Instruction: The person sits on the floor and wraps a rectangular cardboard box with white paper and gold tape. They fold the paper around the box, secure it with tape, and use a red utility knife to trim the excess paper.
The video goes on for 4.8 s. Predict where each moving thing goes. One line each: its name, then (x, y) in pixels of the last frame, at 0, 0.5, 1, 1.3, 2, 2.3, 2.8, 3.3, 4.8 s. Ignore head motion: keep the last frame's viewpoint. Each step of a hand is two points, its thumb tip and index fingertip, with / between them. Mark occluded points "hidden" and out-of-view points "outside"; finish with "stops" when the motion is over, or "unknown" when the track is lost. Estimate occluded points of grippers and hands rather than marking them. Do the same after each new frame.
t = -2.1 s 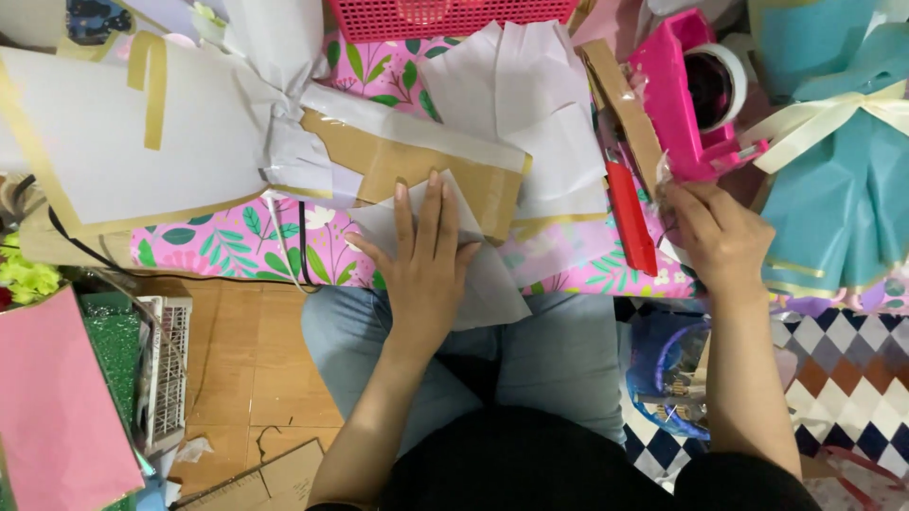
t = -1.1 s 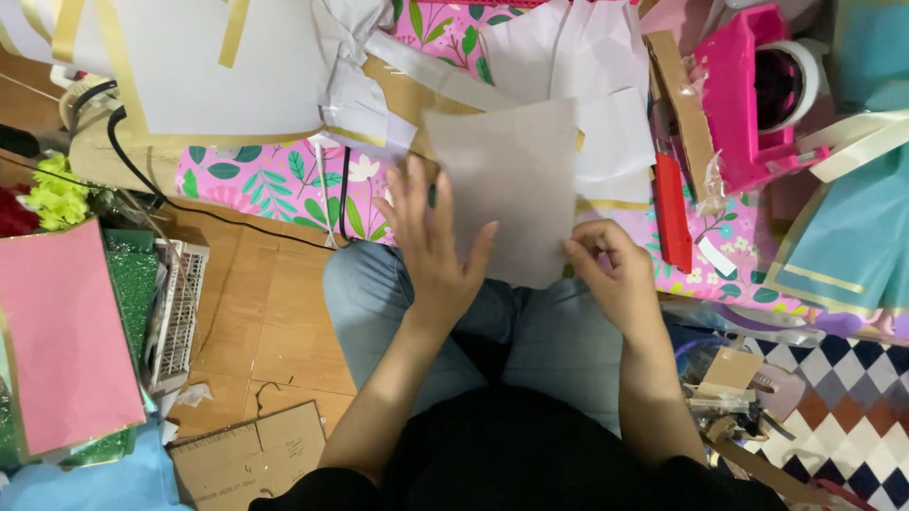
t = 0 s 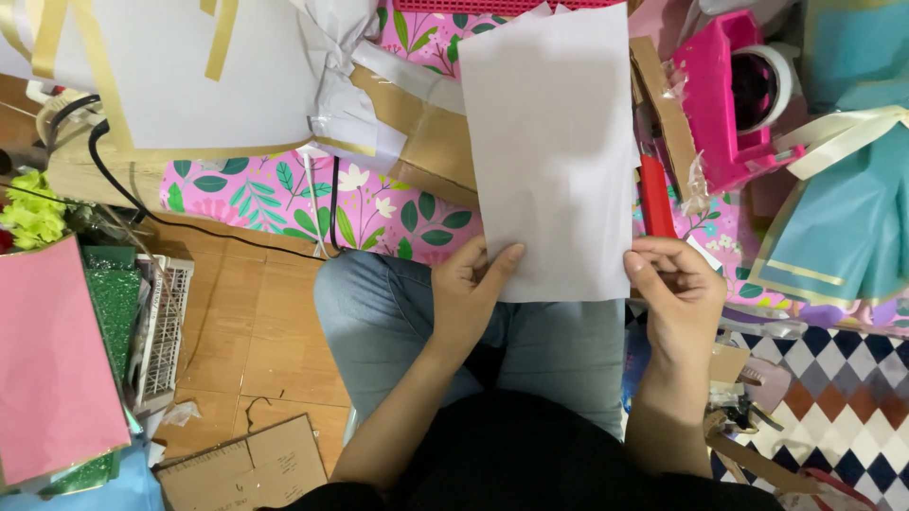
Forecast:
white rectangular paper sheet: (551, 159) (503, 146) (519, 168) (597, 167) (584, 175) stops
left hand: (514, 251)/(514, 239) (487, 242)/(448, 192) (493, 250)/(419, 185) (576, 255)/(592, 246) (617, 280)/(620, 224) (615, 279)/(620, 224) (617, 281)/(620, 225) (616, 283)/(620, 226) (596, 297)/(620, 229)
right hand: (627, 256)/(633, 241) (571, 222)/(578, 205) (589, 234)/(598, 213) (626, 259)/(633, 242) (633, 237)/(633, 237) (632, 237)/(630, 238) (624, 237)/(634, 230) (622, 236)/(635, 236) (655, 310)/(664, 304)

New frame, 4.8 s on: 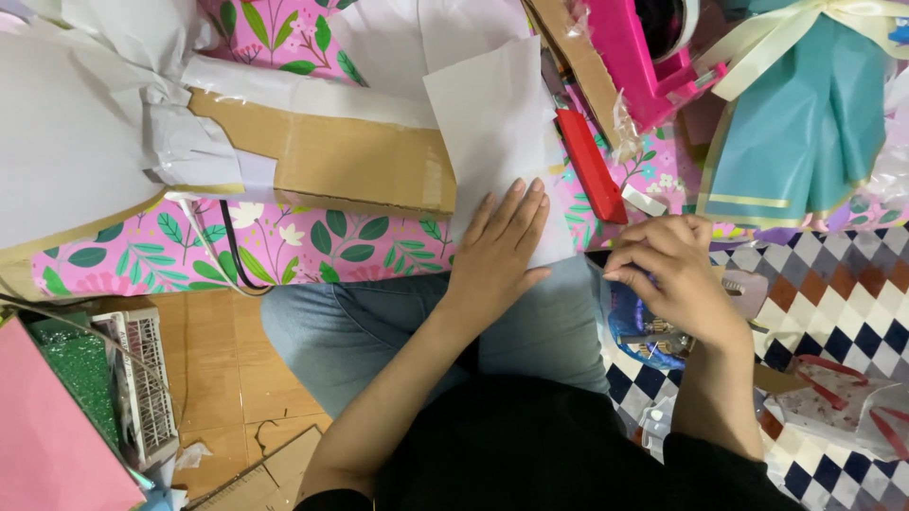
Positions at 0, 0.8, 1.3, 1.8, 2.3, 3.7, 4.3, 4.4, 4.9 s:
white rectangular paper sheet: (498, 152) (493, 150) (506, 172) (523, 197) (519, 202) (507, 230) (506, 230) (516, 249) (491, 273)
left hand: (544, 271)/(548, 199) (534, 258)/(547, 201) (526, 253)/(556, 223) (518, 280)/(553, 257) (508, 276)/(526, 276) (481, 362)/(465, 323) (468, 305)/(437, 275) (479, 313)/(471, 297) (424, 345)/(444, 309)
right hand: (601, 275)/(609, 267) (622, 149)/(635, 149) (640, 149)/(651, 150) (635, 155)/(639, 154) (617, 172)/(621, 165) (488, 263)/(491, 184) (504, 282)/(487, 216) (510, 280)/(493, 216) (639, 164)/(611, 127)

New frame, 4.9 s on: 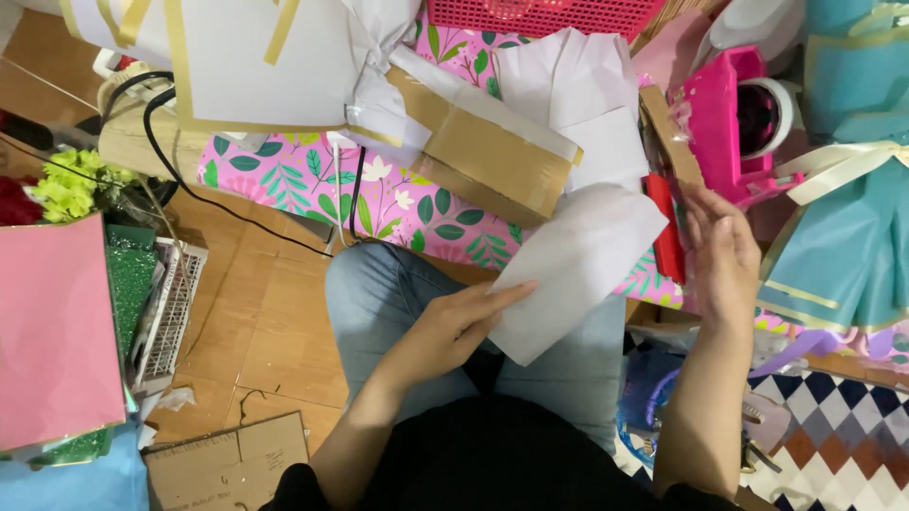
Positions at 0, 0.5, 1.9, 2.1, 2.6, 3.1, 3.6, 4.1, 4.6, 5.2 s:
white rectangular paper sheet: (575, 270) (618, 200) (655, 162) (602, 148) (652, 197) (695, 222) (711, 187) (713, 145) (754, 109) (621, 112)
white-wrapped bouquet with cardboard box base: (366, 82) (366, 82) (350, 73) (346, 71) (348, 80) stops
stack of white paper sheets: (568, 88) (568, 88) (568, 88) (568, 88) (568, 88) (574, 138) (574, 141) (560, 141) (560, 142) (541, 114)
small white paper piece: (605, 149) (605, 149) (605, 149) (605, 149) (605, 149) (605, 149) (605, 149) (605, 149) (605, 149) (602, 170)
left hand: (494, 317)/(528, 286) (537, 298)/(548, 263) (452, 260)/(475, 243) (465, 263)/(476, 239) (552, 150)/(559, 149) (586, 158)/(570, 113) (579, 168)/(568, 106) (550, 172)/(532, 113) (532, 163)/(539, 120) (585, 172)/(564, 135)
right hand: (722, 221)/(699, 193) (703, 257)/(688, 201) (679, 174)/(696, 118) (620, 153)/(628, 140) (684, 210)/(705, 192) (728, 243)/(736, 209) (729, 216)/(730, 204) (743, 171)/(733, 183) (769, 142)/(770, 121) (646, 133)/(644, 131)

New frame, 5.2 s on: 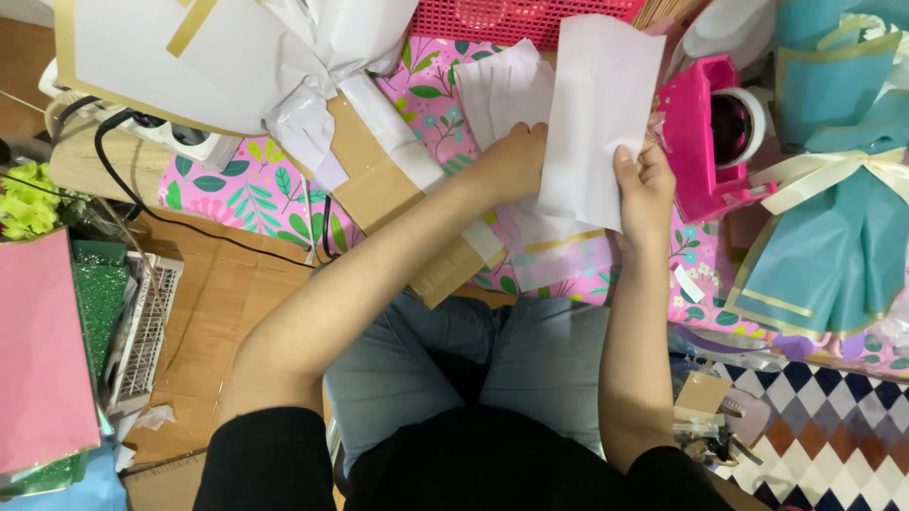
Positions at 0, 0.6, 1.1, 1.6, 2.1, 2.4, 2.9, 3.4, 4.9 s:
white rectangular paper sheet: (599, 125) (666, 120) (609, 122) (535, 159) (537, 157) (538, 162) (522, 157) (522, 185) (526, 174)
stack of white paper sheets: (518, 128) (535, 153) (523, 159) (533, 178) (532, 175) (535, 176) (528, 186) (523, 199) (527, 189)
small white paper piece: (574, 194) (578, 206) (556, 186) (574, 185) (592, 183) (603, 182) (592, 184) (560, 176) hidden
translucent white sheet with gold edge: (419, 163) (419, 163) (419, 163) (419, 163) (419, 163) (419, 163) (419, 163) (419, 163) (399, 189)
left hand: (565, 186)/(543, 147) (561, 228)/(589, 187) (472, 113)/(484, 89) (519, 61)/(468, 59) (489, 81)/(492, 63) (477, 94)/(493, 74) (488, 96)/(502, 81) (533, 172)/(547, 152) (426, 303)/(349, 271)
right hand: (626, 147)/(623, 144) (652, 153)/(653, 156) (635, 146)/(632, 148) (562, 164)/(591, 168) (591, 167)/(592, 155) (599, 189)/(602, 153) (601, 176)/(623, 133) (534, 200)/(549, 172) (496, 273)/(469, 229)

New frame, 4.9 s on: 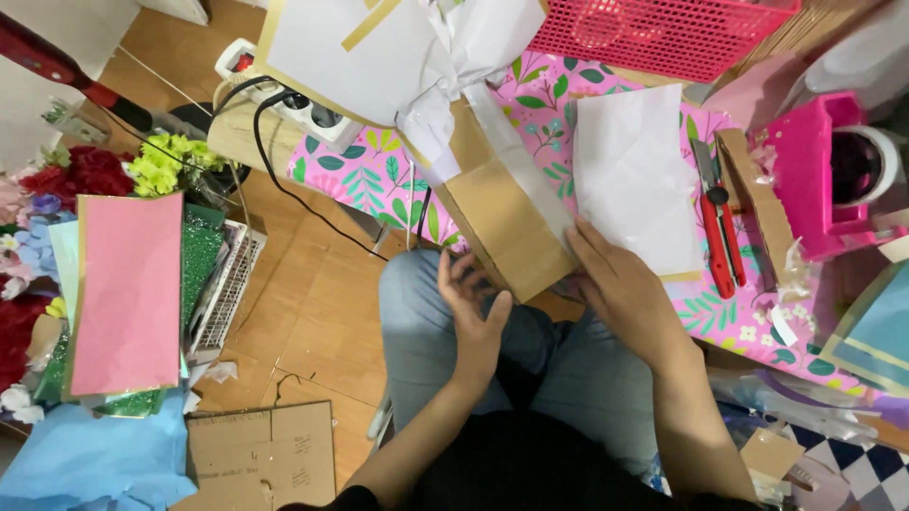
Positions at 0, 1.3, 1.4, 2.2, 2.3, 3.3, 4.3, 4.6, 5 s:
white-wrapped bouquet with cardboard box base: (443, 97) (447, 120) (448, 118) (449, 130) (450, 131) (462, 181) stops
translucent white sheet with gold edge: (525, 173) (514, 180) (514, 179) (522, 193) (524, 197) (508, 261) (501, 266) (507, 267) (514, 268)
left hand: (510, 291)/(440, 253) (520, 298)/(441, 235) (519, 298)/(441, 236) (527, 312)/(438, 239) (528, 314)/(440, 239) (492, 289)/(425, 246) (493, 293)/(421, 245) (487, 293)/(420, 247) (481, 293)/(419, 249)
right hand: (582, 273)/(566, 225) (557, 262)/(553, 255) (558, 263)/(553, 255) (579, 246)/(580, 237) (571, 248)/(576, 225) (531, 257)/(523, 245) (516, 205)/(513, 212) (525, 209)/(522, 216) (540, 205)/(541, 212)

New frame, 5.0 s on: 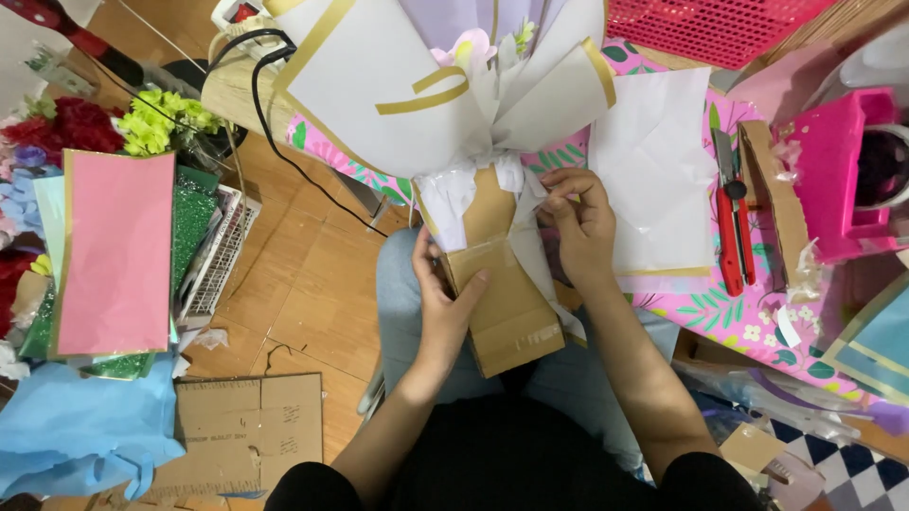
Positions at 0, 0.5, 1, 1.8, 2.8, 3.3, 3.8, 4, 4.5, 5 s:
white-wrapped bouquet with cardboard box base: (476, 159) (484, 168) (477, 165) (464, 152) (425, 174) (411, 176) (399, 170) (401, 166) (446, 176) (423, 190)
translucent white sheet with gold edge: (534, 253) (532, 256) (526, 274) (557, 253) (520, 279) (528, 284) (564, 298) (618, 339) (690, 300) (712, 299)
left hand: (489, 276)/(426, 227) (500, 281)/(427, 221) (479, 277)/(419, 217) (453, 261)/(420, 214) (454, 276)/(429, 237) (435, 285)/(447, 258) (419, 276)/(448, 254) (422, 279)/(446, 254) (519, 276)/(451, 208) (518, 277)/(444, 212)
right hand: (557, 188)/(557, 195) (553, 235)/(530, 223) (520, 240)/(510, 244) (549, 235)/(600, 209) (518, 290)/(510, 266) (534, 293)/(505, 232) (576, 330)/(547, 268) (594, 349)/(604, 351) (690, 304)/(680, 287) (713, 305)/(728, 275)

